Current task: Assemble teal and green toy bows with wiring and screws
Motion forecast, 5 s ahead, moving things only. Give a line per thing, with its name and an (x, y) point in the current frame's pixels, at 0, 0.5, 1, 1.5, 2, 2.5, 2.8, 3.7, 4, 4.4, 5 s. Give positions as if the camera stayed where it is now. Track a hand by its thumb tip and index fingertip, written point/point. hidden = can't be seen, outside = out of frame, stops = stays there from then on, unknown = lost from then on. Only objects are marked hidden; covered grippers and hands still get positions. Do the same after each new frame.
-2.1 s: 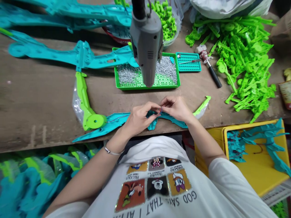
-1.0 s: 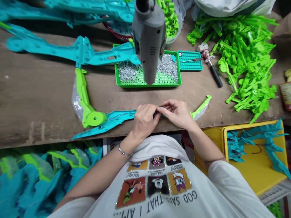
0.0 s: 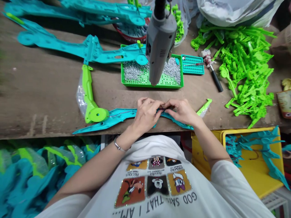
left hand: (161, 110)/(164, 106) (160, 111)/(162, 113) (158, 121)/(162, 112) (159, 122)/(161, 112) (159, 122)/(160, 112) (158, 122)/(160, 112) (158, 122)/(160, 113) (158, 121)/(160, 112) (156, 120)/(158, 111) stops
right hand: (167, 111)/(163, 110) (168, 108)/(164, 110) (166, 108)/(160, 107) (166, 109)/(161, 100) (165, 108)/(157, 108) (161, 109)/(156, 108) (160, 109)/(157, 108) (162, 105)/(157, 104) (155, 106)/(155, 104) (156, 108)/(156, 104) (167, 103)/(166, 102)

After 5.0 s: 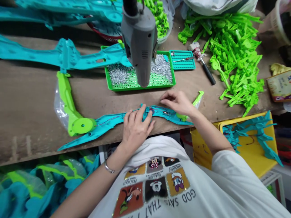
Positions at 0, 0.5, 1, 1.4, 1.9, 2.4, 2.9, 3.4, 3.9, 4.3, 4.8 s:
teal bow half with green blades: (144, 113) (144, 112) (144, 112) (143, 112) (143, 112) (143, 112) (140, 112) (137, 113) (139, 113) (143, 111) (143, 110)
teal bow cover shell: (66, 55) (66, 55) (66, 55) (66, 55) (66, 55) (66, 55) (66, 55) (71, 53) (103, 25) (209, 31) (238, 90)
left hand: (151, 122)/(152, 112) (152, 123)/(152, 112) (152, 123)/(152, 112) (152, 123)/(152, 112) (152, 124)/(155, 113) (154, 123)/(156, 118) (152, 122)/(153, 112) stops
right hand: (161, 104)/(159, 103) (167, 117)/(163, 116) (174, 113)/(172, 106) (167, 114)/(166, 109) (167, 115)/(164, 111) (173, 117)/(165, 108) (161, 68)/(157, 66) (98, 66)/(80, 54) (128, 47)/(120, 32) (216, 63)/(218, 45) (220, 112)/(223, 109)

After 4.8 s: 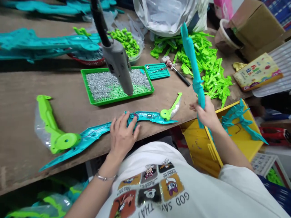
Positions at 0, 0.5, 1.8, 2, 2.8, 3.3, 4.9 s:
teal bow half with green blades: (127, 119) (127, 118) (127, 120) (127, 119) (128, 122) (128, 122) (126, 129)
teal bow cover shell: (198, 85) (186, 88) (190, 105) (170, 108) (133, 108) (132, 111) (126, 124)
left hand: (138, 127)/(137, 117) (138, 127)/(137, 118) (137, 126)/(137, 117) (138, 126)/(138, 117) (138, 126)/(137, 120) (139, 126)/(137, 121) (42, 160)/(22, 151)
right hand: (193, 105)/(195, 102) (179, 105)/(180, 98) (190, 113)/(192, 100) (177, 117)/(170, 102) (142, 113)/(137, 100) (142, 115)/(135, 103) (140, 127)/(128, 111)

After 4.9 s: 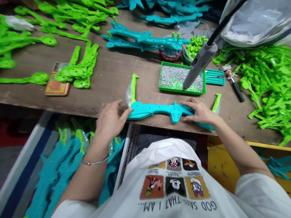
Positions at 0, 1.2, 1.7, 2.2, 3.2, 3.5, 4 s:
teal bow half with green blades: (174, 114) (176, 108) (182, 106) (185, 105) (184, 105) (188, 104) (197, 105)
teal bow cover shell: (175, 111) (177, 106) (183, 104) (186, 103) (184, 103) (184, 103) (190, 104)
left hand: (129, 109)/(122, 99) (199, 103)/(191, 104) (213, 116)/(200, 113) (216, 114)/(200, 110) (218, 109)/(200, 110) (215, 111)/(206, 105) (212, 113)/(208, 103)
right hand: (184, 118)/(180, 101) (177, 112)/(175, 112) (181, 111)/(180, 109) (217, 119)/(210, 119) (220, 118)/(211, 118) (223, 113)/(215, 111) (213, 127)/(234, 104)

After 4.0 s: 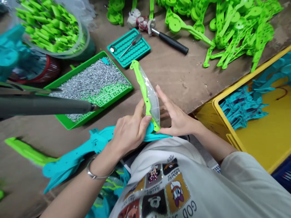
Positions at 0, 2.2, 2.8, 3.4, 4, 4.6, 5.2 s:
teal bow half with green blades: (101, 142) (102, 137) (104, 134) (101, 137) (99, 136) (92, 140) (76, 149)
teal bow cover shell: (100, 139) (101, 135) (104, 132) (101, 135) (98, 133) (90, 137) (74, 146)
small red-handled screwdriver: (131, 45) (121, 36) (166, 125) (162, 126) (165, 87) (167, 80) (167, 80)
left hand: (148, 114)/(142, 98) (146, 110)/(142, 112) (145, 115)/(141, 114) (145, 113)/(140, 113) (145, 104)/(140, 106) (144, 102)/(141, 105) (116, 126)/(122, 126)
right hand: (157, 133)/(157, 87) outside/(158, 31) (174, 122)/(171, 125) (166, 126)/(163, 128) (169, 86)/(166, 87) (143, 130)/(156, 129) (135, 130)/(148, 127)

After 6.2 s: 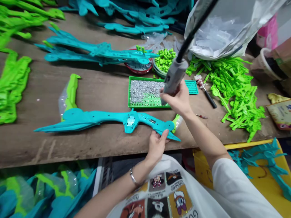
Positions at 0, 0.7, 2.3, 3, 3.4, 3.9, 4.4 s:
gray electric screwdriver: (156, 86) (185, 85) (208, 131) (197, 87) (185, 84) (208, 99) (193, 111)

